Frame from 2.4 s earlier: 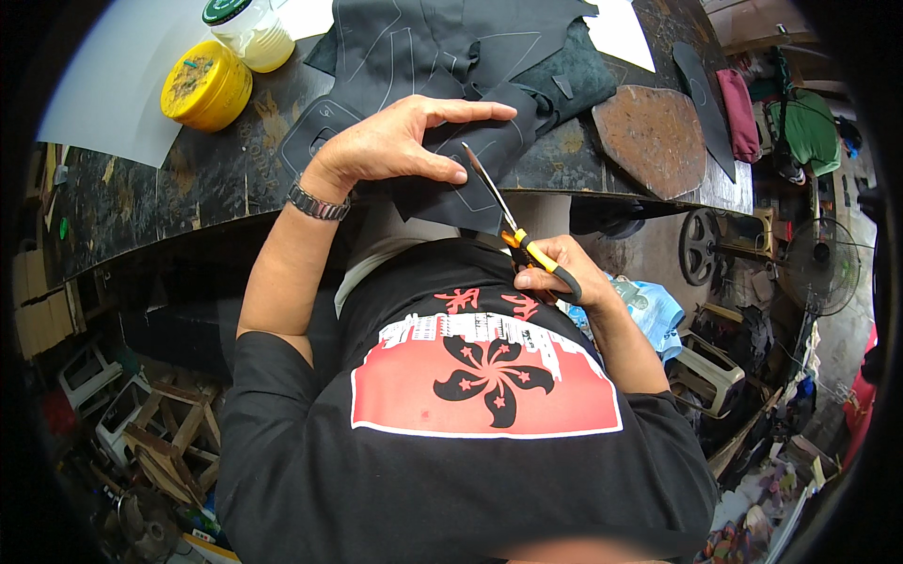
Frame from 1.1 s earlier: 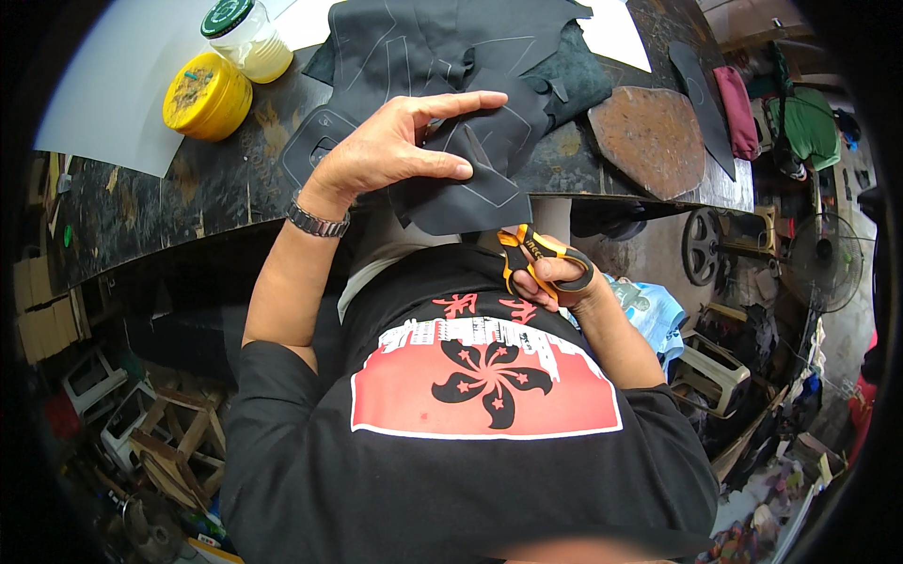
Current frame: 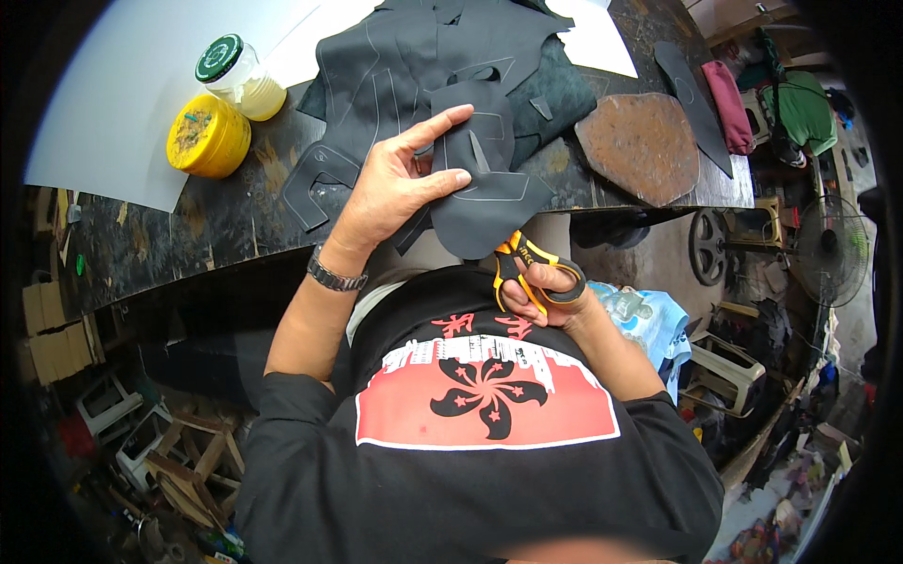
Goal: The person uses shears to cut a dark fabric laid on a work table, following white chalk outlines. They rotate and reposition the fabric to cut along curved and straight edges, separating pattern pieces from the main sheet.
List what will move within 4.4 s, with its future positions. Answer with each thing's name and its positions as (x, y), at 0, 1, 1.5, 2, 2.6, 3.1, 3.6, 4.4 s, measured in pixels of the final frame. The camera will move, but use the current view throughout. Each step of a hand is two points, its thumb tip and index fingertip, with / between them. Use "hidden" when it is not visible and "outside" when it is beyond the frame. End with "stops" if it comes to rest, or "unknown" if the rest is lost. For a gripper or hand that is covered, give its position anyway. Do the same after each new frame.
yellow and black shears: (508, 240) (510, 243) (507, 246) (509, 248) (503, 244) (496, 237) (497, 227) (491, 228)
left hand: (469, 180)/(469, 114) (472, 178)/(463, 111) (476, 185)/(462, 115) (457, 178)/(476, 110) (465, 182)/(471, 107) (460, 169)/(456, 108) (469, 178)/(457, 113) (468, 179)/(447, 114)
right hand: (534, 267)/(507, 282) (502, 269)/(505, 289) (491, 268)/(497, 282) (494, 271)/(494, 276) (503, 271)/(493, 280) (505, 272)/(501, 293) (503, 262)/(497, 288) (487, 269)/(491, 289)

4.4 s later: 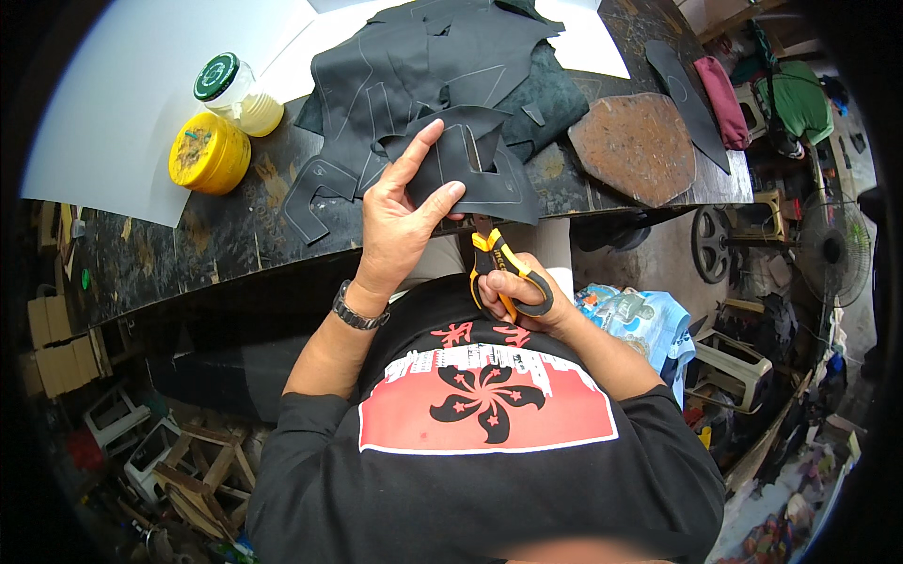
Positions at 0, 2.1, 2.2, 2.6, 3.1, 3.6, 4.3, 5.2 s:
yellow and black shears: (488, 235) (512, 224) (508, 229) (500, 229) stops
dark chalk-outlined fabric piece: (468, 169) (419, 166) (422, 169) (432, 174) (433, 177) (432, 187) stops
left hand: (463, 188)/(440, 125) (413, 147)/(404, 66) (419, 156)/(416, 72) (427, 160)/(411, 82) (436, 148)/(437, 144) (448, 155)/(452, 148) stops
right hand: (485, 276)/(491, 296) (516, 253)/(510, 272) (515, 261)/(510, 278) (491, 269)/(500, 278) (481, 273)/(491, 277) (487, 274)/(494, 272) (488, 273)/(502, 279) (487, 278)/(502, 281)

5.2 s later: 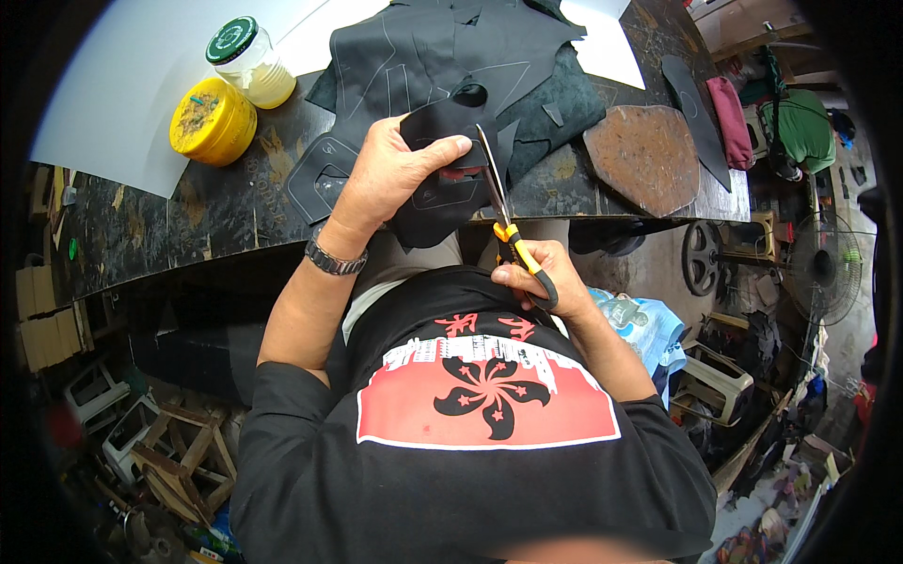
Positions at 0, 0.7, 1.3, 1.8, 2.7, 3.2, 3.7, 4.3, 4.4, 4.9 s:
yellow and black shears: (506, 230) (517, 231) (517, 217) (508, 220) (504, 216) (507, 218) (506, 221) (509, 205) stops
dark chalk-outlined fabric piece: (442, 175) (434, 171) (456, 128) (455, 124) (447, 123) (444, 122) (440, 118) (446, 125) stops
left hand: (467, 143)/(468, 136) (475, 156)/(469, 150) (485, 147)/(473, 101) (488, 145)/(485, 106) (490, 152)/(483, 112) (488, 152)/(480, 109) (487, 149)/(477, 105) (493, 158)/(484, 112) stops
right hand: (491, 273)/(505, 277) (512, 272)/(519, 278) (509, 253)/(508, 273) (492, 253)/(494, 261) (489, 249)/(490, 258) (489, 254)/(496, 264) (484, 260)/(496, 272) (492, 240)/(498, 252) (490, 243)/(498, 254) (487, 248)/(498, 260)

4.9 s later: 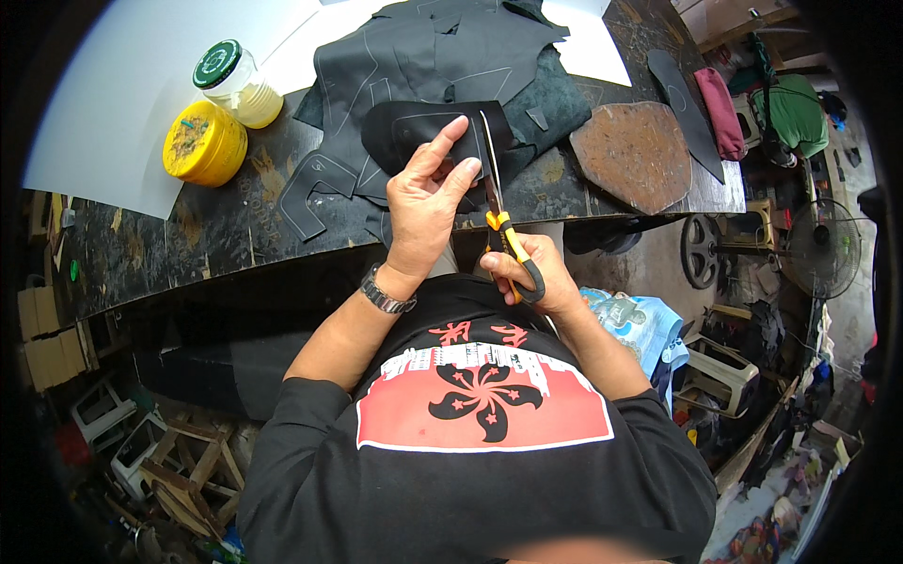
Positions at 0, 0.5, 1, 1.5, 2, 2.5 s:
left hand: (478, 167)/(466, 121) (484, 174)/(471, 127) (483, 178)/(468, 127) (483, 186)/(472, 134) (476, 167)/(470, 129) (478, 172)/(473, 128)
right hand: (478, 256)/(490, 266) (481, 250)/(494, 264) (489, 243)/(495, 258) (493, 240)/(499, 255) stops

